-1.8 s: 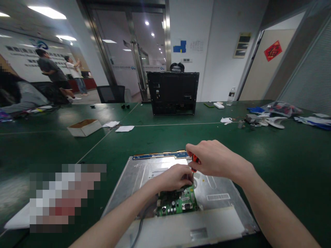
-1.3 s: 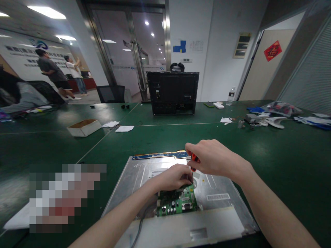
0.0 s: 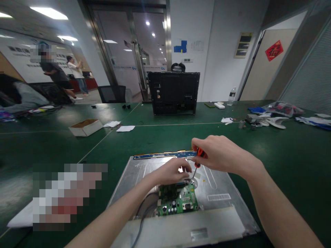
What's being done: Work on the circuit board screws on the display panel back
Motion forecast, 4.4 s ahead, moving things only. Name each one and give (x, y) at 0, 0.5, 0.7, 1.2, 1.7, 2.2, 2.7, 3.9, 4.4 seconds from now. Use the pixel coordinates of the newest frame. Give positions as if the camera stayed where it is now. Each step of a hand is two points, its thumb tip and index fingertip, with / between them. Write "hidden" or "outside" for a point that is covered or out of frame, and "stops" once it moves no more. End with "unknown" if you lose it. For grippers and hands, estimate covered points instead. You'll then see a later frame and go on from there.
orange and black screwdriver: (199, 156) (201, 154) (201, 154) (204, 153) (205, 154) (217, 150) (219, 164) (216, 173) (218, 179)
left hand: (188, 176)/(191, 175) (166, 170)/(164, 169) (167, 173)/(167, 173) (190, 197)/(194, 200) (197, 206)/(197, 210) (197, 210)/(196, 208) (196, 209)/(198, 212) (199, 210)/(202, 212) (199, 208)/(202, 211)
right hand: (194, 157)/(198, 153) (197, 156)/(200, 153) (198, 157)/(200, 153) (200, 155)/(203, 151) (201, 157)/(203, 152) (205, 150)/(214, 151) (209, 155)/(219, 165) (210, 160)/(213, 172) (212, 171)/(214, 179)

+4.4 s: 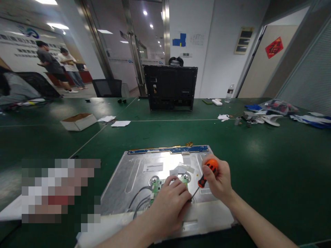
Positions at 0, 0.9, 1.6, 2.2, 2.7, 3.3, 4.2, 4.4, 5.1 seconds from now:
orange and black screwdriver: (207, 173) (198, 183) (195, 182) stops
right hand: (201, 166)/(204, 174) (192, 186)/(192, 174) (191, 186)/(189, 171) (192, 183)/(190, 173) (196, 188)/(189, 171) (192, 184)/(189, 173) (191, 185)/(189, 171) (196, 188)/(190, 171) (192, 185)/(191, 173)

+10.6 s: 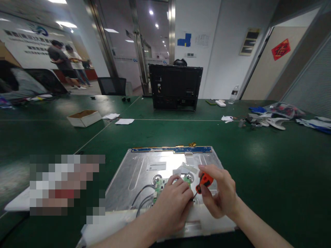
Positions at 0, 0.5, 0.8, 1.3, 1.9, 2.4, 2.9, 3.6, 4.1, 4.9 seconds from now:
right hand: (206, 188)/(198, 170) (203, 188)/(198, 171) (205, 187)/(200, 171) (204, 187)/(198, 170) (199, 184)/(198, 172) (201, 183)/(198, 170) (205, 186)/(198, 170) (203, 188)/(198, 172) (200, 183)/(199, 173) (201, 184)/(198, 173)

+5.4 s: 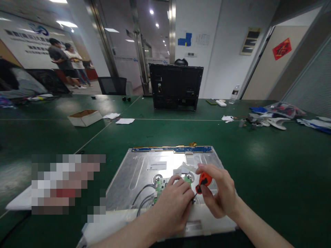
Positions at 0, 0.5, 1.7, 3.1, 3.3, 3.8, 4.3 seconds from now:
right hand: (206, 187)/(198, 169) (199, 183)/(198, 172) (206, 186)/(198, 170) (205, 189)/(198, 173) (207, 188)/(198, 169) (200, 184)/(199, 174) (204, 185)/(199, 171)

